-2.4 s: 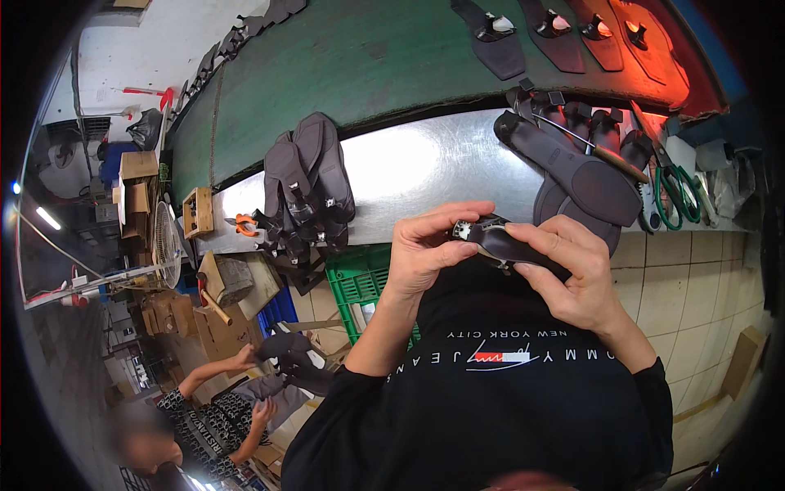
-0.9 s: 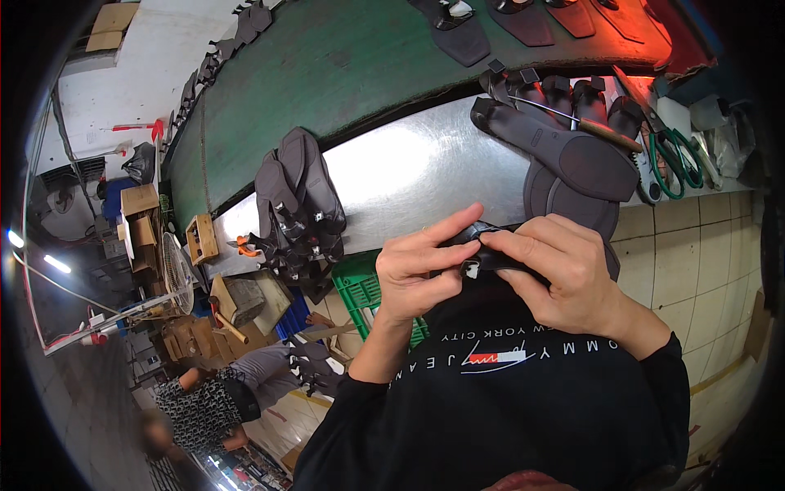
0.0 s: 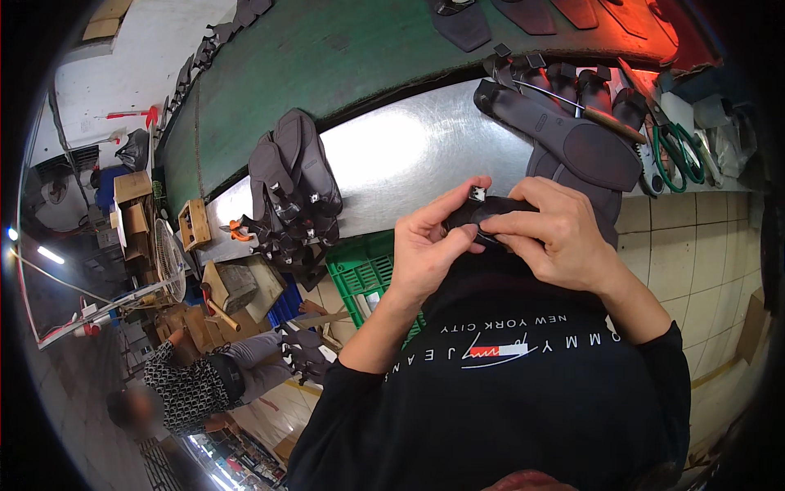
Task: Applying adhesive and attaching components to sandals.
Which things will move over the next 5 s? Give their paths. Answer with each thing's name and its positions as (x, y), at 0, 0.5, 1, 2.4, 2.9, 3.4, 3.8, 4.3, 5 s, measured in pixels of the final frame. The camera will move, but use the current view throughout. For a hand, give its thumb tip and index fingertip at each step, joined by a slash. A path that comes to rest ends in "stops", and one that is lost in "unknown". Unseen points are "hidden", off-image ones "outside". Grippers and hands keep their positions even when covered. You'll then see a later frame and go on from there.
black sandal sole with heel: (509, 216) (513, 222) (497, 231) (509, 234) (473, 151) (513, 147) (520, 118) (525, 134) (535, 159)
metal rod tool with wooden handle: (583, 110) (583, 110) (583, 110) (583, 110) (581, 110) (543, 213) (523, 211) (497, 222) (484, 225)
left hand: (467, 225)/(475, 180) (470, 225)/(478, 183) (454, 215)/(468, 175) (484, 229)/(470, 226) (400, 209)/(408, 189) (438, 191)/(452, 185) (453, 159)/(469, 166) (392, 156)/(454, 167) (373, 155)/(446, 180)
right hand: (514, 234)/(501, 220) (506, 255)/(505, 235) (508, 249)/(505, 232) (501, 234)/(506, 223) (572, 104)/(570, 97) (563, 222)/(542, 177) (517, 207)/(506, 168) (496, 224)/(491, 172) (487, 223)/(480, 217)

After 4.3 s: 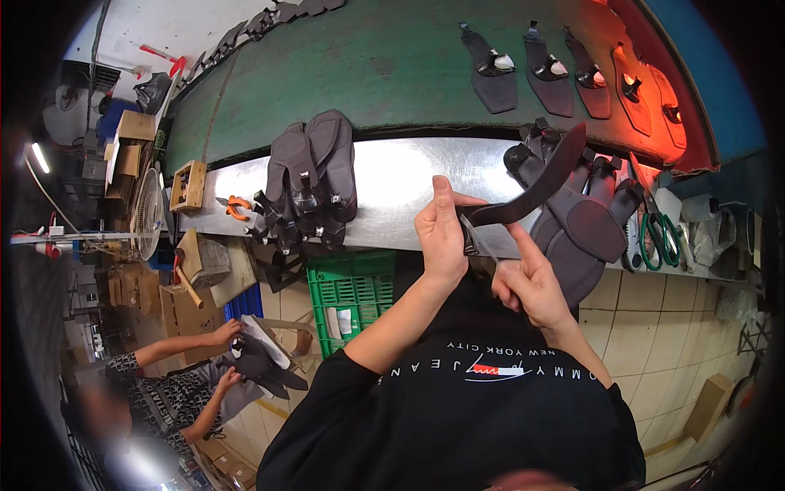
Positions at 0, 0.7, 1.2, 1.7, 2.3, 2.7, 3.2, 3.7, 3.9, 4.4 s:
black sandal sole with heel: (535, 196) (538, 219) (516, 150) (515, 145) (534, 171) (540, 174) (339, 133) (326, 155) stops
black sandal sole with heel: (491, 71) (491, 71) (491, 71) (491, 71) (491, 71) (491, 71) (491, 71) (491, 71) (491, 71) (471, 46)
metal rod tool with wooden handle: (500, 264) (492, 262) (506, 255) (490, 258) (523, 220) (526, 243) (591, 197) (575, 186) (569, 186) (589, 183)
left hand: (433, 182)/(479, 208) (414, 176)/(468, 217) (415, 161)/(467, 191) (426, 157)/(474, 180) (489, 200)/(505, 208) (494, 210)/(508, 206) (300, 192)/(300, 176) (380, 140)/(368, 117) (463, 73)/(436, 57) (470, 49)/(463, 34)
right hand: (500, 264)/(503, 221) (494, 261)/(489, 255) (497, 259)/(497, 259) (486, 258)/(492, 259) (494, 245)/(504, 195) (503, 236)/(508, 215) (585, 209)/(576, 177) (580, 195)/(577, 178) (573, 193)/(571, 176) (587, 191)/(589, 173)

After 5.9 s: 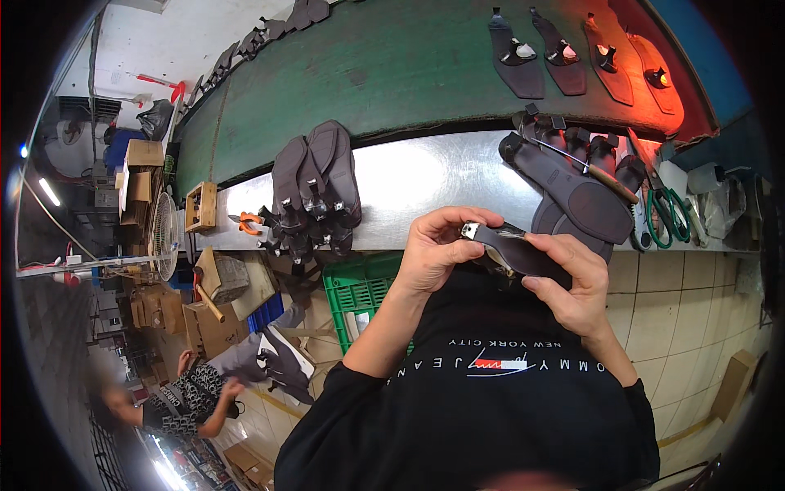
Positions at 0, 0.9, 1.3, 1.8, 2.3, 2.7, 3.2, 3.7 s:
left hand: (480, 253)/(480, 221) (470, 268)/(495, 240) (480, 264)/(505, 241) (482, 254)/(502, 218) (489, 254)/(503, 220) (490, 250)/(504, 222) (487, 248)/(505, 219) (489, 249)/(507, 240)
right hand: (534, 282)/(533, 239) (529, 283)/(527, 248) (529, 277)/(527, 241) (527, 264)/(522, 250) (521, 276)/(513, 260) (517, 286)/(519, 264) (516, 282)/(518, 266) (526, 267)/(537, 263)

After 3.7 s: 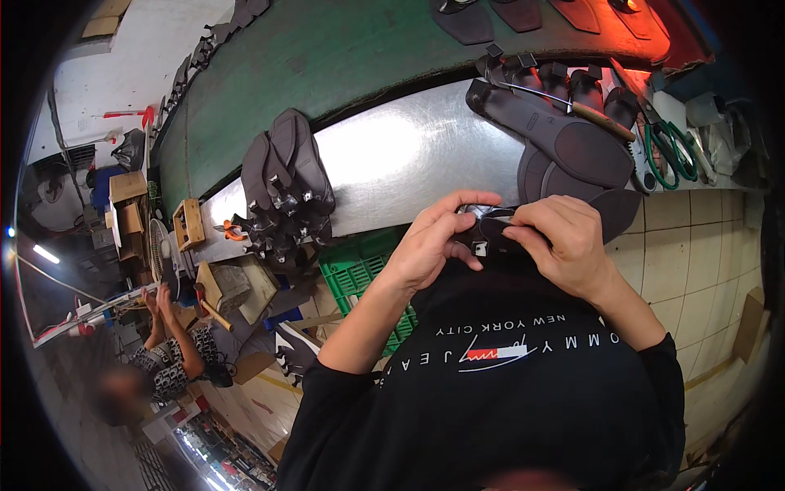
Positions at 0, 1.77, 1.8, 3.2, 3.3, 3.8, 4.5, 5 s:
black sandal sole with heel: (521, 225) (480, 145) (478, 138) (511, 149) (505, 138) (522, 166) (437, 121) (458, 125)
metal rod tool with wooden handle: (573, 106) (628, 103) (632, 108) (516, 200) (505, 214) (480, 233) (486, 209) (475, 249)
left hand: (470, 215)/(491, 200) (416, 195)/(428, 190) (416, 192)/(429, 189) (393, 159)/(453, 179) (374, 165)/(445, 179) (348, 175)/(445, 180) (397, 143)/(463, 154) (406, 137)/(473, 165)
right hand: (515, 231)/(527, 225) (610, 105)/(606, 91) (621, 118)/(615, 99) (515, 195)/(491, 198) (509, 214)/(488, 209) (483, 235)/(481, 230) (489, 215)/(495, 214) (486, 250)/(487, 249)

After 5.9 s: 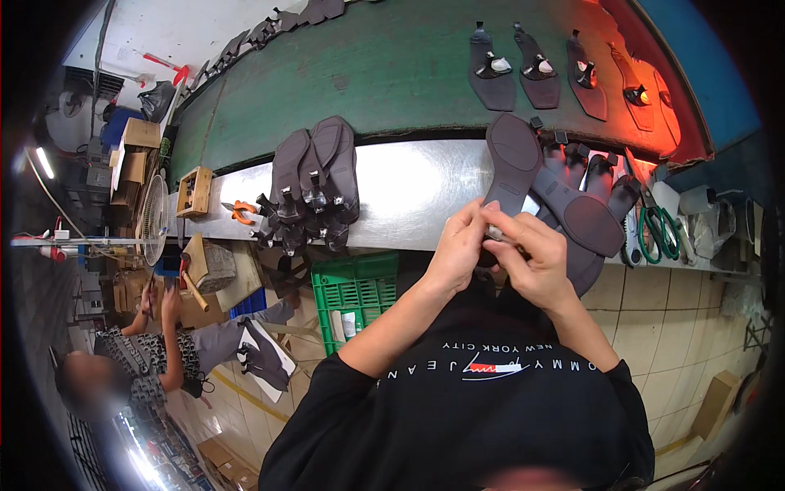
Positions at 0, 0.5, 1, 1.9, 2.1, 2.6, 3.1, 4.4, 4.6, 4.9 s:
black sandal sole with heel: (512, 176) (301, 152) (308, 164) stops
black sandal sole with heel: (491, 71) (491, 71) (491, 71) (547, 177) (552, 218) (521, 247) (517, 251) (518, 258) (514, 261) (516, 271)
metal rod tool with wooden handle: (518, 245) (587, 184) (579, 177) hidden hidden (581, 198) stops
left hand: (488, 202)/(498, 212) (265, 185)/(266, 170) (412, 107)/(401, 89) (513, 147)/(521, 129) (503, 205)/(513, 189) (474, 235)/(476, 206) (477, 242)/(485, 215) (481, 253)/(490, 218) (478, 259)/(491, 223) (466, 267)/(492, 240)
right hand: (495, 245)/(487, 215) (586, 194)/(573, 176) (582, 187)/(578, 174) (617, 191)/(597, 140) (593, 195)/(579, 159) (528, 270)/(543, 224) (526, 273)/(531, 236) (527, 274)/(525, 241) (525, 277)/(523, 244) (524, 281)/(524, 249)

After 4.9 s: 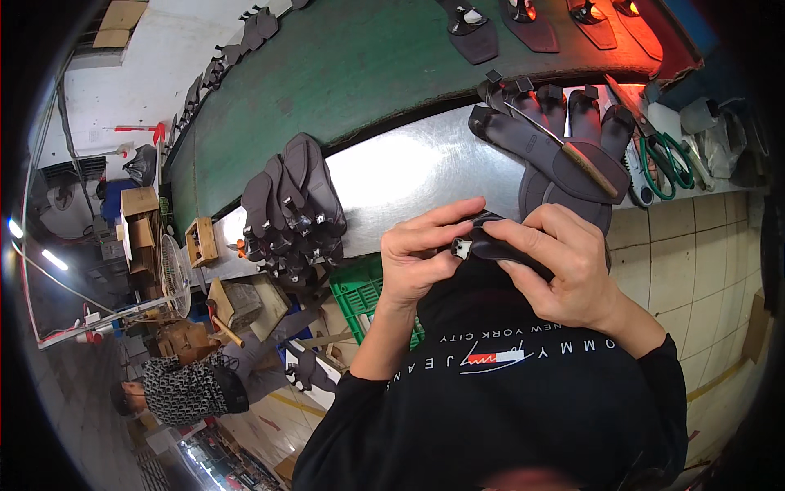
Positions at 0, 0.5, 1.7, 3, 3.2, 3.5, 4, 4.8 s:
black sandal sole with heel: (509, 248) (510, 237) (511, 233) (507, 248) (506, 250) (508, 249) (458, 180) (487, 160)
metal rod tool with wooden handle: (567, 146) (567, 146) (567, 146) (567, 146) (567, 146) (567, 146) (571, 155) (505, 248)
left hand: (453, 256)/(468, 225) (464, 249)/(480, 210) (469, 235)/(477, 192) (478, 238)/(488, 228) (482, 241)/(487, 235) (483, 241)/(480, 242) (379, 224)/(387, 218) (441, 196)/(451, 198)
right hand: (515, 261)/(502, 229) (514, 250)/(503, 215) (506, 265)/(504, 242) (505, 250)/(518, 248) (504, 255)/(518, 249) (501, 251)/(508, 239) (550, 138)/(551, 124) (503, 255)/(494, 197)

